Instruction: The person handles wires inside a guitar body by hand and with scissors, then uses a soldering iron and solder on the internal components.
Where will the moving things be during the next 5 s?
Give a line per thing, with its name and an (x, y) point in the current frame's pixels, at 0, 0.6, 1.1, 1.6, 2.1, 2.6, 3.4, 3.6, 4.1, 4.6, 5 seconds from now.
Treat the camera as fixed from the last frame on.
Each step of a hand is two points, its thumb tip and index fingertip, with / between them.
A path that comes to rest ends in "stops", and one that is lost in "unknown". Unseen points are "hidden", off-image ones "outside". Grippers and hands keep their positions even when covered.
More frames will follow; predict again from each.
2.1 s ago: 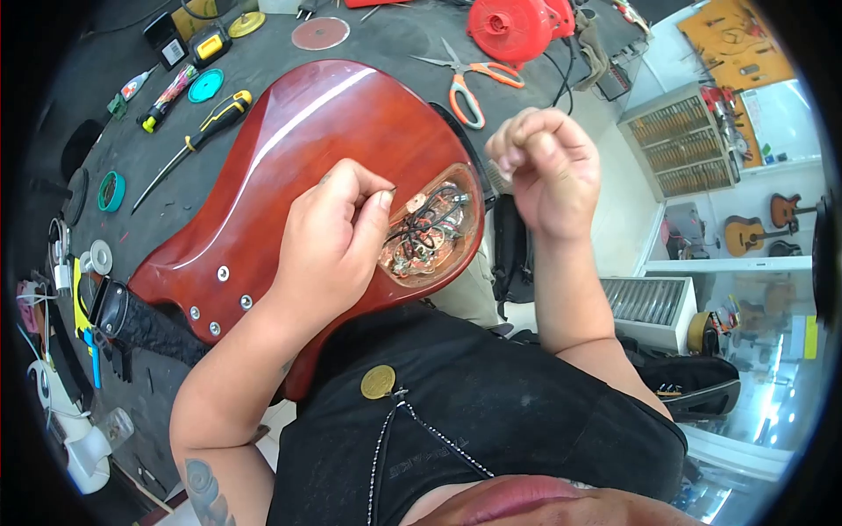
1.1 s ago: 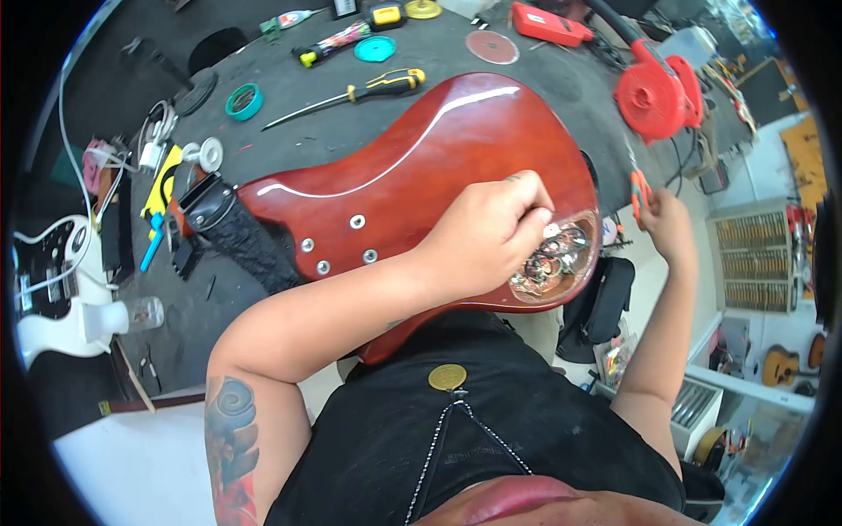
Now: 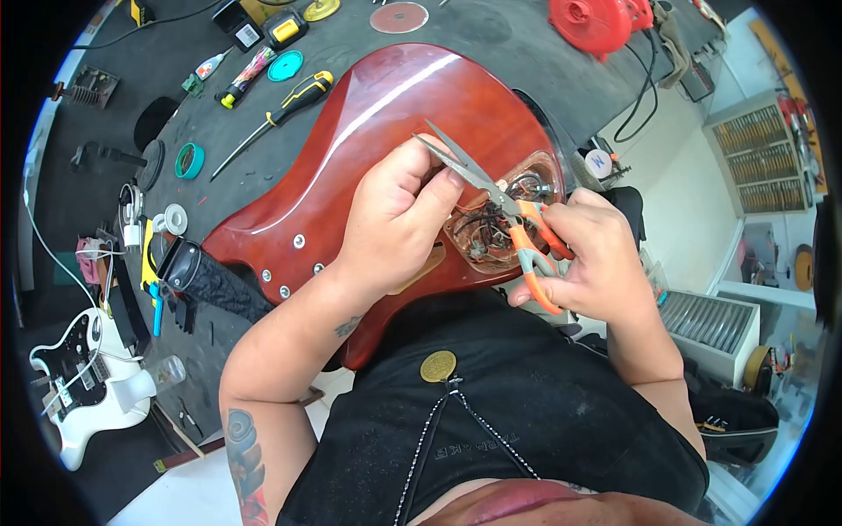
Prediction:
orange-handled scissors: (510, 210) (512, 210) (514, 213) (517, 210) (660, 174) (565, 64) (547, 65) stops
thin red and black wire pair: (459, 174) (461, 177) (460, 178) (456, 172) (450, 167) (453, 161) (473, 170) (469, 155) (462, 149) (475, 163) (445, 181)
left hand: (456, 172)/(471, 170) (457, 176)/(473, 175) (449, 176)/(467, 176) (451, 171)/(470, 170) (442, 172)/(455, 178) (446, 163)/(456, 169) (466, 175)/(469, 181) (460, 161)/(467, 161) (454, 158)/(466, 152) (465, 172)/(460, 138) (196, 157)/(168, 141)
right hand: (513, 300)/(549, 238) (534, 261)/(553, 242) (536, 262)/(551, 236) (536, 255)/(564, 246) (626, 200)/(626, 172) (571, 89)/(596, 85) (510, 140)/(505, 136) (524, 130)/(517, 131) (474, 156)/(465, 126) (442, 178)/(442, 158) (446, 172)/(440, 163)

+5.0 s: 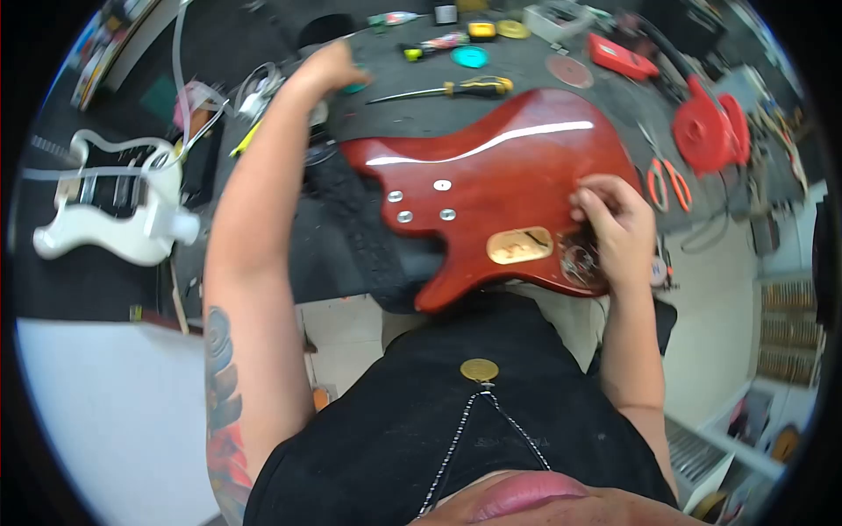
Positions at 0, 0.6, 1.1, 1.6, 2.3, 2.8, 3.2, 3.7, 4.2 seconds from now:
small round teal container: (353, 82) (412, 52) (548, 187) (535, 161) (552, 186) (547, 174) (447, 89) (453, 103) (460, 122)
thin red and black wire pair: (578, 200) (578, 190) (562, 196) (590, 193) (565, 205) (571, 206) (596, 216) (579, 219) (589, 227)
left hand: (366, 78)/(344, 51) (420, 73)/(413, 34) (536, 203)/(572, 163) (535, 186)/(551, 132) (541, 202)/(568, 150) (543, 192)/(555, 136) (475, 106)/(443, 68) (522, 159)/(548, 125) (559, 234)/(577, 232)
right hand: (582, 193)/(579, 186) (583, 199)/(578, 193) (570, 204)/(572, 197) (585, 198)/(582, 174) (574, 203)/(575, 202) (577, 203)/(579, 201) (606, 217)/(606, 201) (593, 221)/(595, 204) (598, 224)/(603, 192)

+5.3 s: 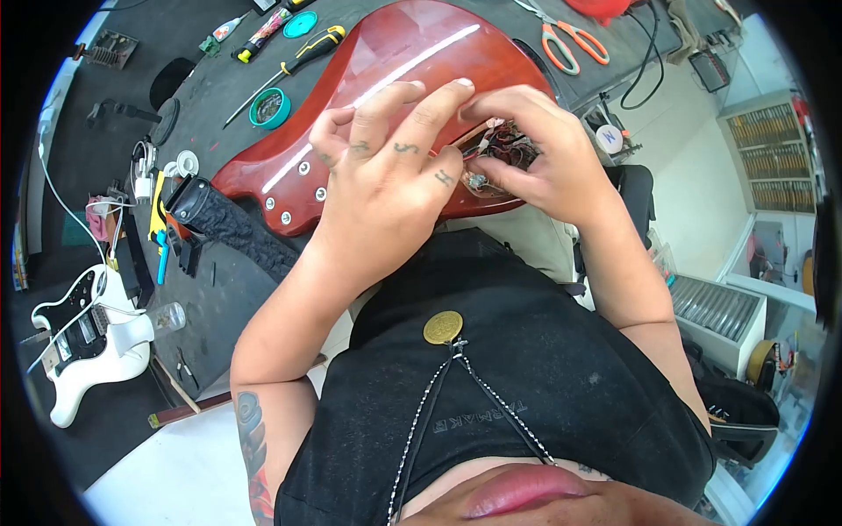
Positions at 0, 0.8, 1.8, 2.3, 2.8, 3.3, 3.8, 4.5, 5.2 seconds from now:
thin red and black wire pair: (466, 138) (464, 135) (454, 149) (421, 130) (431, 130) (441, 130) (452, 131) (428, 147) (433, 144)
small white wire connector: (492, 125) (471, 149) (469, 139) (467, 140) (493, 118) (517, 99) (540, 81) hidden hidden
left hand: (440, 166)/(435, 163) (442, 157)/(443, 155) (443, 168)/(445, 154) (435, 153)/(438, 127) (450, 160)/(463, 145) (461, 163)/(476, 154) (400, 149)/(406, 132) (413, 150)/(414, 142) (415, 144)/(417, 141)
right hand: (477, 166)/(478, 126) (484, 152)/(491, 145) (482, 151)/(482, 130) (481, 142)/(482, 133) (484, 153)/(485, 147) (488, 132)/(482, 140) (555, 71)/(545, 82) (449, 160)/(450, 142) (454, 161)/(453, 147)

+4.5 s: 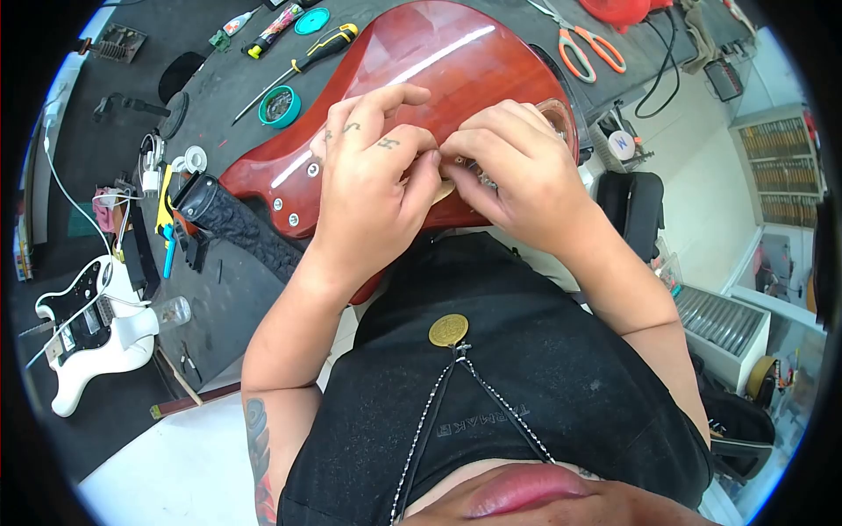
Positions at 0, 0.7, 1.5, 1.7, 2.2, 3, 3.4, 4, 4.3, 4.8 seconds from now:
thin red and black wire pair: (439, 156) (445, 154) (456, 151) (458, 160) (465, 164) (485, 173) (496, 168) (485, 168) (481, 171) (475, 172)
left hand: (425, 159)/(426, 151) (427, 153)/(429, 149) (433, 160)/(430, 156) (433, 174)/(435, 168) (442, 194)/(453, 166) (393, 191)/(378, 153) (431, 191)/(448, 167) (432, 160)/(438, 126) (433, 160)/(439, 129) (422, 171)/(432, 139)
right hand: (460, 170)/(462, 153) (465, 172)/(465, 158) (616, 37)/(622, 38) (608, 35)/(606, 27) (593, 45)/(594, 37) (517, 177)/(508, 167) (514, 175)/(522, 171) (502, 177)/(509, 172) (495, 177)/(502, 169) (490, 181)/(492, 170)

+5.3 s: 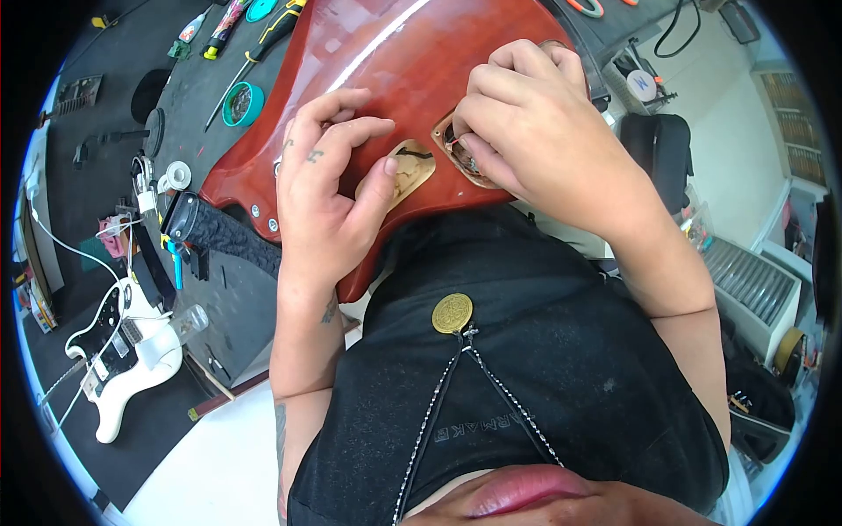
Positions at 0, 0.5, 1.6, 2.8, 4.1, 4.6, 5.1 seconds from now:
thin red and black wire pair: (458, 141) (462, 142) (468, 143) (458, 142) (468, 141) (461, 143) (473, 124)
left hand: (388, 163)/(385, 127) (392, 164)/(392, 130) (394, 162)/(394, 134) (396, 158)/(395, 127) (381, 194)/(372, 170) (390, 188)/(386, 166) (407, 166)/(404, 159)
right hand: (476, 142)/(477, 131) (479, 138)/(477, 122) (490, 133)/(487, 126) (482, 138)/(485, 135) (488, 148)/(473, 136) (482, 151)/(468, 136) (492, 140)/(484, 107)

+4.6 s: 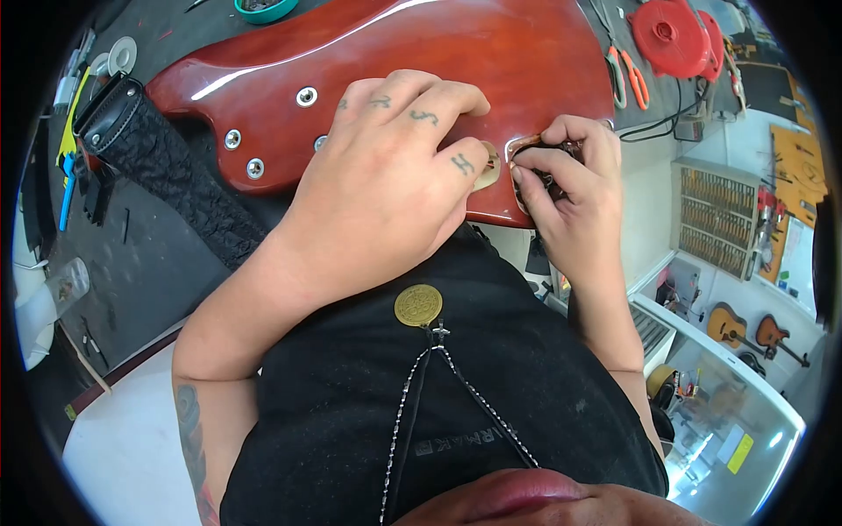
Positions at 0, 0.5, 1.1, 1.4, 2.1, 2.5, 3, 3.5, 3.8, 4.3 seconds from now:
thin red and black wire pair: (512, 163) (550, 159) (535, 155) (468, 169) (458, 169) (446, 165) (464, 155) (485, 148) (533, 148) (541, 154)
left hand: (450, 180)/(474, 159) (469, 164)/(471, 156) (473, 165)/(461, 161) (424, 182)/(428, 177) (410, 181)/(403, 175) (422, 171)/(421, 157) (441, 163)/(437, 147) (456, 168)/(447, 151) (525, 169)/(520, 150) (536, 166)/(524, 158)
right hand: (524, 178)/(527, 162) (554, 178)/(563, 151) (636, 173)/(639, 160) (611, 168)/(616, 155) (527, 173)/(532, 159) (462, 185)/(471, 169) (468, 181)/(479, 169) (496, 174)/(510, 161) (516, 171)/(527, 157) (529, 189)/(535, 170)

